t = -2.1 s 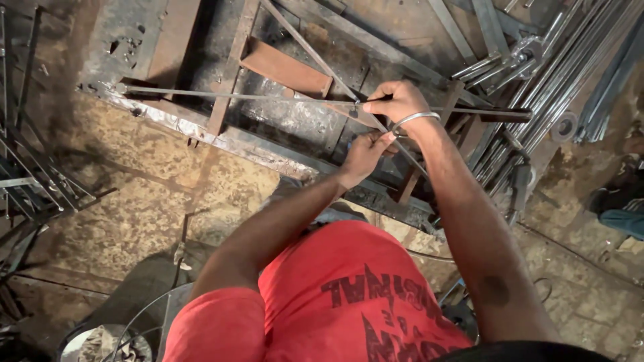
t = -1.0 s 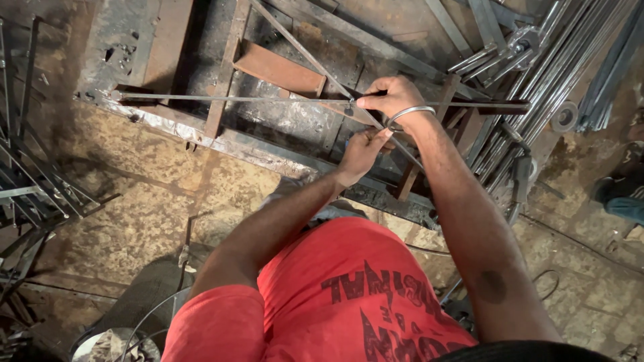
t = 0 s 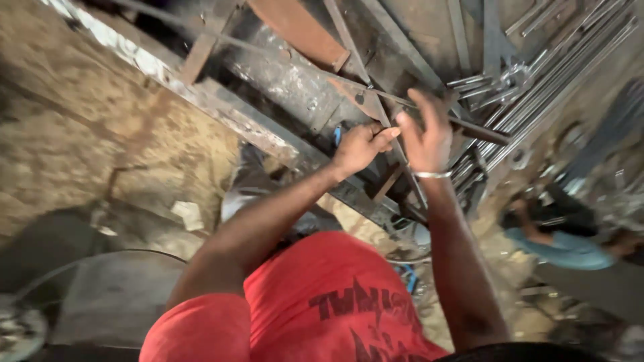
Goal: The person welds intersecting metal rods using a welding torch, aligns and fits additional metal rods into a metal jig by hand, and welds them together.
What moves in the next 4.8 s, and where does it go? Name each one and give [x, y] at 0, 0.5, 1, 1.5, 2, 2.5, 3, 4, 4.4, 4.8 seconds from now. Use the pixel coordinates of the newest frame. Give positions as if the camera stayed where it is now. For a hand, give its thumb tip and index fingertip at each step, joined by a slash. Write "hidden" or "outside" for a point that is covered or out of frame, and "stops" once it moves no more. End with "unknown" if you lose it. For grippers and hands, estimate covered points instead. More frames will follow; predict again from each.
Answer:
welding torch: [480, 179] hidden hidden hidden hidden hidden hidden [476, 188] [481, 204] [495, 214]
flat metal rod: [397, 147] [392, 159] [391, 167] [395, 168] [395, 169] [394, 170] [396, 168] [410, 172] [413, 175] [408, 169]
left hand: [395, 132]/[390, 136] [395, 131]/[393, 131] [394, 122]/[396, 125] [401, 124]/[400, 124] [402, 123]/[401, 125] [399, 124]/[398, 126] [405, 123]/[400, 126] [387, 124]/[384, 128] [388, 124]/[386, 128] [389, 128]/[383, 141]
right hand: [402, 114]/[415, 90] [364, 132]/[391, 88] [365, 126]/[387, 85] [363, 124]/[390, 85] [362, 125]/[389, 83] [365, 127]/[396, 85] [362, 127]/[388, 84] [457, 206]/[481, 200] [470, 227]/[472, 223] [497, 251]/[473, 232]

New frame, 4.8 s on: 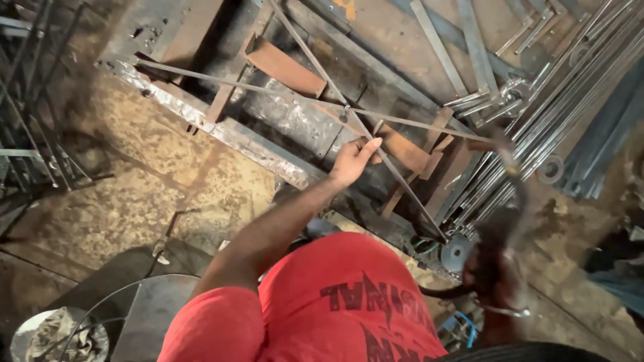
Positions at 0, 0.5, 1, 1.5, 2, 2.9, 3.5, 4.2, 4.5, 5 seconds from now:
welding torch: [506, 216] [404, 181] [391, 178] [386, 175] [386, 176] [412, 223] [362, 189] [313, 164] stops
flat metal rod: [396, 174] [390, 161] [393, 169] [396, 172] [397, 174] [400, 179] [403, 187] stops
left hand: [378, 141]/[376, 155] [380, 144]/[383, 152] [377, 148]/[381, 154] [376, 150]/[378, 151] [379, 147]/[379, 155] [381, 141]/[379, 155] [322, 178]/[311, 164] [295, 170]/[288, 152] [297, 167]/[286, 149] [296, 166]/[283, 164]
right hand: [508, 253]/[482, 237] [408, 205]/[399, 213] [397, 199]/[386, 202] [390, 197]/[378, 197] [389, 197]/[381, 202] [411, 255]/[393, 250] [342, 213]/[342, 205] [298, 180]/[292, 175] [299, 176]/[293, 173] [297, 172]/[290, 172]

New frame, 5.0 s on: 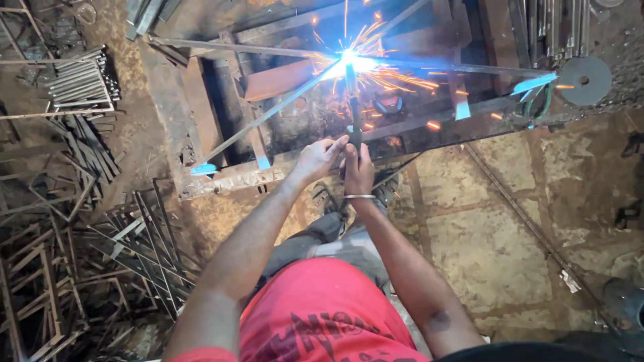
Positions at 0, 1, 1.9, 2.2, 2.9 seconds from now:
welding torch: [354, 126] [370, 140] outside [599, 2] [569, 3]
left hand: [345, 140]/[337, 151] [347, 148]/[337, 149] [360, 157]/[342, 154] [362, 151]/[346, 150] [365, 145]/[344, 144]
right hand: [350, 144]/[346, 151] [365, 164]/[360, 153] outside [600, 12]/[611, 18] [598, 20]/[619, 1]

